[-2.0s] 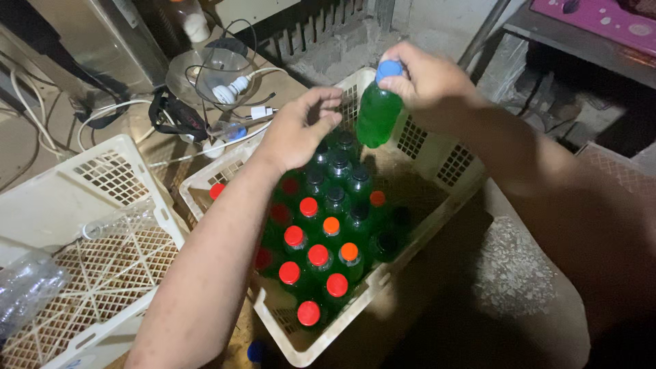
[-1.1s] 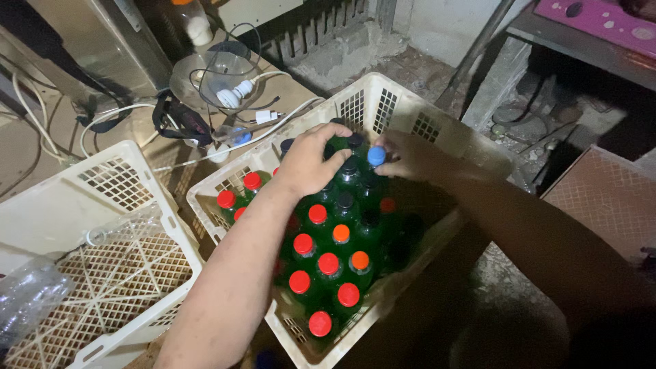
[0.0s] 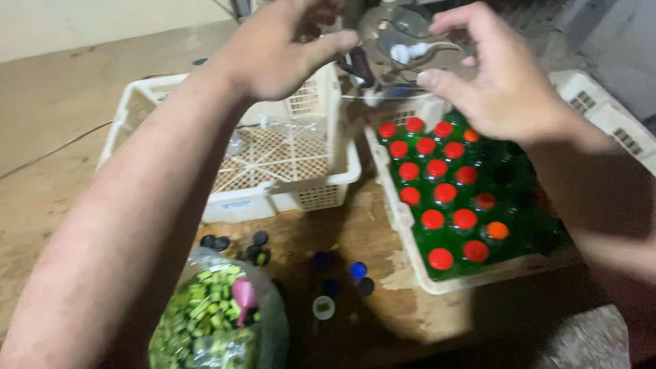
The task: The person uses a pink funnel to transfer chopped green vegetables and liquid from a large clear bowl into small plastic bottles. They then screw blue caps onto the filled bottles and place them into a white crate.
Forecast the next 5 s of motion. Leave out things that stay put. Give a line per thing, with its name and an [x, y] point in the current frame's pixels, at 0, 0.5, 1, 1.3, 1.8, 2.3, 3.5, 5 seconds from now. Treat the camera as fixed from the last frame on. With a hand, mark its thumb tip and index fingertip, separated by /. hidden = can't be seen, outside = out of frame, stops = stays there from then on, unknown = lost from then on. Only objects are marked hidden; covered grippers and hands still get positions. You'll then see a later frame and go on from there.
clear bottle with blue neck ring: [214, 152] [214, 152] [214, 152] [214, 152] [214, 152] [229, 162] [125, 135] [108, 323]
left hand: [351, 42]/[338, 4] [148, 160]/[148, 143] [164, 207]/[171, 200] [186, 222]/[191, 226] [184, 212]/[198, 211] [180, 208]/[182, 200] [118, 172]/[105, 128] outside/[22, 337]
right hand: [425, 81]/[438, 29] [260, 148]/[270, 117] [262, 154]/[267, 125] [295, 164]/[295, 122] [262, 166]/[260, 129] [248, 178]/[225, 150] [147, 205]/[125, 148] [255, 340]/[248, 322]

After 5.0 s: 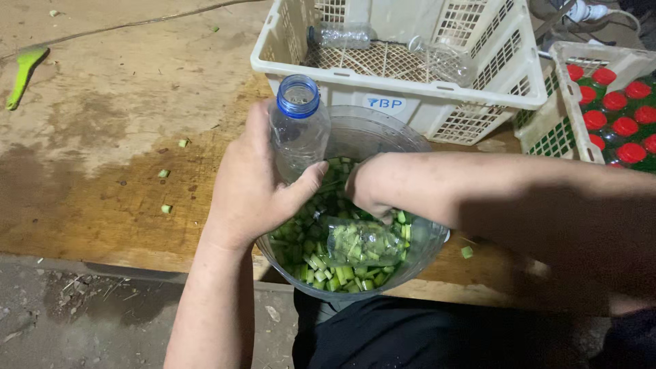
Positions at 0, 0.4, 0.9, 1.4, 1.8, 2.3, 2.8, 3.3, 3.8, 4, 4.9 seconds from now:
clear bottle with blue neck ring: [299, 138] [298, 137] [305, 140] [326, 154] [332, 164] [323, 164] [307, 146] [303, 146] [296, 138] [294, 139] [306, 153]
pink funnel: hidden [368, 212] [382, 204] [415, 45] [385, 55] [344, 90] [299, 58] [311, 63] [293, 51] [284, 50] [298, 66]
clear plastic scoop cup: [362, 243] [362, 243] [362, 243] [362, 243] [362, 243] [362, 243] [361, 241] [350, 246] [337, 245] [362, 216] [405, 137]
left hand: [321, 165]/[281, 98] [321, 164]/[280, 98] [326, 167]/[284, 108] [337, 182]/[307, 114] [344, 192]/[316, 117] [337, 189]/[309, 114] [328, 172]/[283, 104] [329, 171]/[286, 107] [321, 164]/[278, 104] [322, 163]/[278, 104] [327, 173]/[289, 110]
right hand: [391, 215]/[378, 202] [370, 227]/[355, 228] [376, 202]/[371, 194] [405, 100]/[401, 35] [371, 106]/[406, 62] [381, 143]/[394, 63] [368, 260]/[341, 228] [378, 257]/[316, 225] [364, 262]/[301, 221] [390, 245]/[344, 190] [431, 189]/[397, 122]

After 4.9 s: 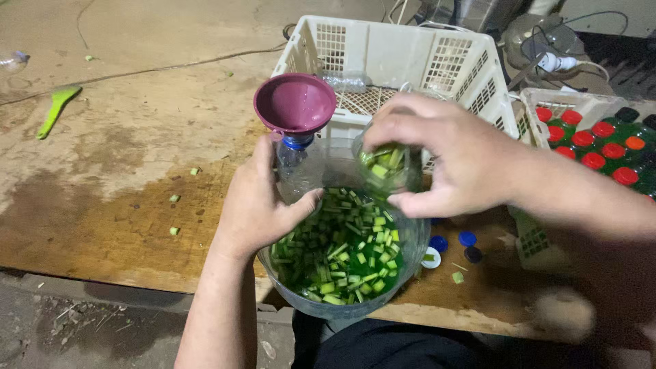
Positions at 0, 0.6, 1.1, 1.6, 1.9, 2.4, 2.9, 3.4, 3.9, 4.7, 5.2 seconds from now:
clear bottle with blue neck ring: [299, 172] [310, 182] [311, 186] [312, 188] [311, 189] [314, 187] [314, 190] [308, 184] [318, 190] [313, 194] [308, 184]
pink funnel: [295, 105] [322, 123] [325, 128] [324, 129] [320, 130] [325, 131] [320, 133] [300, 120] [306, 125] [297, 128] [304, 120]
clear plastic scoop cup: [387, 164] [392, 86] [371, 70] [364, 70] [362, 69] [359, 67] [365, 67] [383, 164] [371, 193] [362, 201] [341, 228]
left hand: [317, 191]/[287, 138] [322, 205]/[299, 141] [323, 208]/[301, 135] [324, 210]/[302, 141] [324, 210]/[301, 141] [324, 210]/[308, 143] [323, 210]/[310, 146] [321, 202]/[302, 136] [327, 205]/[308, 146] [325, 207]/[302, 151] [320, 198]/[291, 135]
right hand: [400, 201]/[369, 147] [407, 134]/[369, 76] [393, 121]/[361, 68] [388, 121]/[358, 68] [388, 122]/[355, 67] [385, 123]/[350, 68] [387, 122]/[356, 65] [378, 191]/[375, 143] [368, 217]/[360, 175] [366, 227]/[356, 175] [368, 252]/[333, 173]

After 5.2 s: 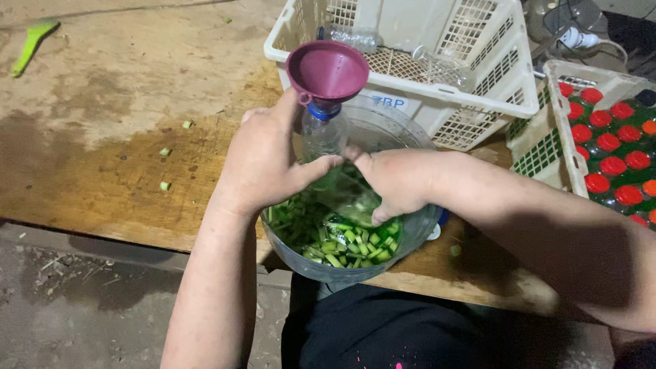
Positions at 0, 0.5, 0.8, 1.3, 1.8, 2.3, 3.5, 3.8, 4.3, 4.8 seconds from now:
clear bottle with blue neck ring: [324, 146] [316, 136] [317, 136] [317, 136] [313, 139] [317, 141] [328, 181] stops
pink funnel: [327, 73] [317, 63] [326, 65] [324, 64] [314, 66] [313, 72] [331, 123] [334, 124] [335, 127] [339, 134]
clear plastic scoop cup: [354, 197] [356, 203] [341, 201] [338, 235] [326, 233] [375, 176] [408, 148] [408, 154] [413, 143] [423, 93]
left hand: [335, 162]/[311, 89] [333, 150]/[296, 78] [331, 151]/[298, 88] [332, 150]/[299, 90] [331, 151]/[296, 81] [328, 154]/[305, 93] [336, 197]/[314, 128] [339, 200]/[318, 123] [338, 201]/[320, 121] [338, 204]/[323, 135]
right hand: [376, 224]/[345, 140] [344, 218]/[358, 194] [355, 220]/[348, 193] [371, 245]/[321, 215] [357, 246]/[304, 218] [389, 212]/[373, 139] [383, 185]/[402, 122] [382, 186]/[395, 132] [386, 178]/[393, 132] [405, 139]/[399, 89]

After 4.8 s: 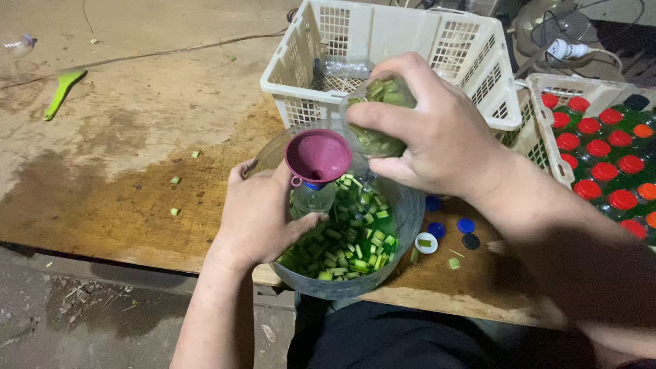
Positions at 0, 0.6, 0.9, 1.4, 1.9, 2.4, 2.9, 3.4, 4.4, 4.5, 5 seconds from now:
pink funnel: [318, 156] [320, 158] [320, 158] [321, 160] [321, 158] [320, 157] [307, 147] stops
clear plastic scoop cup: [379, 118] [365, 110] [365, 108] [361, 112] [359, 112] [376, 113] [373, 176] [367, 177] [364, 174] stops
right hand: [371, 157]/[355, 117] [372, 158]/[341, 113] [373, 156]/[339, 112] [365, 160]/[334, 113] [369, 158]/[333, 114] [363, 156]/[353, 107] [357, 198]/[360, 153] [355, 205]/[356, 160] stops

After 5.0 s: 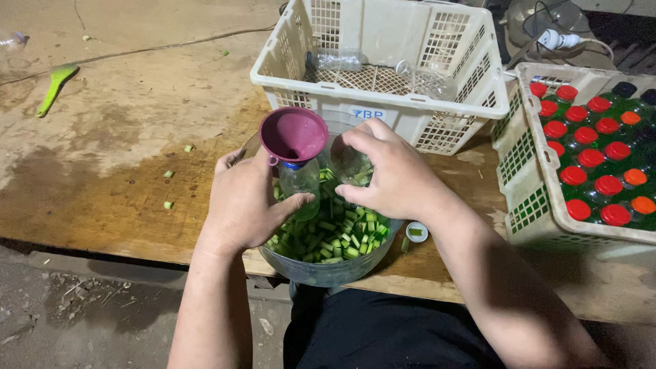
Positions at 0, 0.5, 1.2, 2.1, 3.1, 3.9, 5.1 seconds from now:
pink funnel: [293, 134] [293, 135] [294, 137] [303, 139] stops
clear plastic scoop cup: [352, 159] [350, 160] [365, 143] [341, 84] [331, 79] [330, 80] [342, 85]
right hand: [341, 194]/[343, 144] [341, 193]/[343, 144] [344, 167]/[348, 122] [352, 131]/[320, 80] [346, 115]/[315, 84] [344, 98]/[314, 86] [350, 133]/[317, 81]

